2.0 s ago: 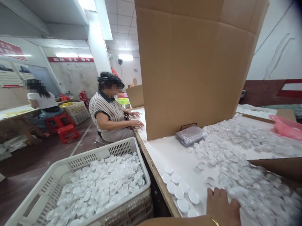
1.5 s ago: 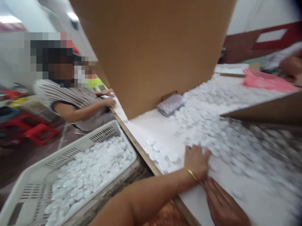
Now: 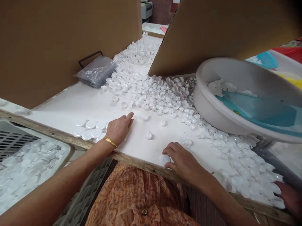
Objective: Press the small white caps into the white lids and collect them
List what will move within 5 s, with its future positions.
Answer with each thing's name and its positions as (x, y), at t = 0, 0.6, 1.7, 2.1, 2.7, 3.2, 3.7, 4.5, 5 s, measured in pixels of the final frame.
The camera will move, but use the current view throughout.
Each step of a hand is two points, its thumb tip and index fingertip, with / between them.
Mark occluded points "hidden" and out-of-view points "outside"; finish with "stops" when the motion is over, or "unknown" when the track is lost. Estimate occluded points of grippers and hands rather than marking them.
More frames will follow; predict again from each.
round white lid: (165, 159) (148, 134) hidden hidden hidden hidden hidden hidden hidden
round white lid: hidden hidden hidden hidden (179, 141) (149, 132) (148, 132) hidden hidden
left hand: (133, 120)/(133, 114) (144, 128)/(146, 130) (151, 121)/(152, 118) (153, 123)/(155, 116) (143, 119)/(145, 114) (145, 128)/(148, 128) (145, 131)/(145, 132) (152, 121)/(152, 118) (149, 122)/(149, 122)
right hand: (169, 163)/(165, 156) (150, 133)/(152, 132) (149, 137)/(149, 134) (148, 136)/(149, 133) (181, 141)/(180, 139) (150, 130)/(152, 131) (148, 130)/(150, 131) (152, 134)/(153, 130) (153, 136)/(153, 130)

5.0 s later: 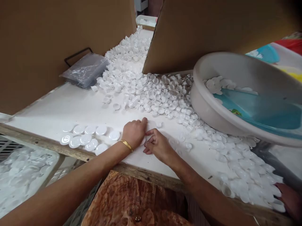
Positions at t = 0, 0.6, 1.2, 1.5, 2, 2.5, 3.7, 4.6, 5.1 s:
bunch of white lids: (85, 138) (85, 138) (85, 138) (85, 138) (85, 138) (85, 138) (72, 129) hidden hidden
left hand: (143, 126)/(143, 125) (154, 127)/(156, 121) (152, 131)/(152, 131) (152, 133)/(151, 132) (156, 120)/(157, 117) (159, 123)/(158, 119) (72, 111)/(82, 112) (28, 133)/(37, 125) unknown
right hand: (147, 142)/(147, 135) (176, 137)/(172, 134) (158, 139)/(154, 137) (158, 140)/(153, 136) (159, 141)/(154, 137) (158, 144)/(154, 139) (73, 137)/(71, 112) (47, 169)/(37, 163) (188, 130)/(187, 123)

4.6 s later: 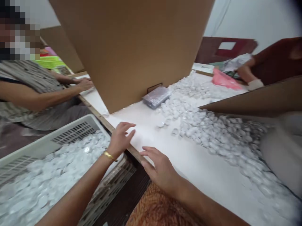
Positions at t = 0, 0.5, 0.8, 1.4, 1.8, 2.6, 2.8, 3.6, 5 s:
right hand: (146, 162)/(140, 153) (289, 191)/(279, 181) (294, 192)/(283, 180) (221, 154)/(216, 142) (249, 177)/(243, 170) (211, 158)/(206, 149) (210, 157)/(206, 154) (190, 156)/(190, 154) (177, 136)/(172, 134)

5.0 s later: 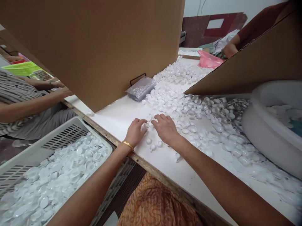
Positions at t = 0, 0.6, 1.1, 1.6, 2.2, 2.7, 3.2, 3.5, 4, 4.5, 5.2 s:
round white lid: (220, 193) (220, 193) (220, 193) (220, 193) (220, 193) (220, 193) (222, 193) (202, 170) (160, 132) (159, 135) hidden
left hand: (144, 130)/(147, 124) (149, 131)/(148, 127) (158, 128)/(158, 126) (160, 128)/(164, 123) (152, 123)/(152, 125) (168, 130)/(167, 127) (153, 124)/(154, 121) (150, 133)/(152, 129) (159, 136)/(160, 131) (158, 134)/(159, 133) (158, 120)/(159, 119)
right hand: (158, 125)/(154, 125) (166, 119)/(164, 122) unknown

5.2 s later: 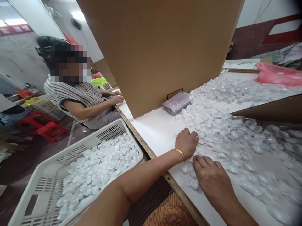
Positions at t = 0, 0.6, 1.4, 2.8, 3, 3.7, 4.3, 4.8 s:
round white lid: hidden hidden outside (234, 202) (182, 167) (184, 169) (183, 170) (172, 158)
left hand: (196, 139)/(196, 137) (196, 143)/(202, 137) (211, 161)/(213, 160) (230, 203)/(234, 199) (184, 164)/(183, 163) (187, 168)/(186, 166) (187, 174)/(182, 166) (177, 164)/(180, 162)
right hand: (200, 167)/(193, 160) (198, 166)/(191, 159) outside (234, 207)/(232, 198) (212, 198)/(205, 190) (195, 183)/(186, 172) (192, 182)/(183, 175) (192, 194)/(184, 181)

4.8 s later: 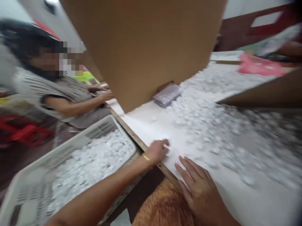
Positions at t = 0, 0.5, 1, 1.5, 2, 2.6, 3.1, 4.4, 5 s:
round white lid: (168, 151) (165, 144) (165, 144) (165, 144) (165, 144) (165, 144) (165, 144) hidden hidden
round white lid: hidden hidden (221, 184) (193, 171) (191, 170) (190, 168) hidden hidden hidden
round white lid: hidden hidden hidden (253, 202) (253, 202) (253, 202) (253, 202) (254, 202) (198, 180)
left hand: (174, 156)/(176, 153) (264, 219)/(268, 214) (221, 184)/(221, 183) (194, 168)/(191, 169) (192, 169)/(188, 169) (191, 168)/(180, 171) (196, 151)/(195, 146) (186, 137)/(185, 135) (184, 156)/(187, 148)
right hand: (188, 181)/(181, 170) outside (259, 209)/(246, 192) (204, 185)/(196, 173) (199, 191)/(191, 173) (195, 190)/(189, 175) (199, 188)/(195, 170) (255, 206)/(253, 194) (202, 180)/(198, 176)

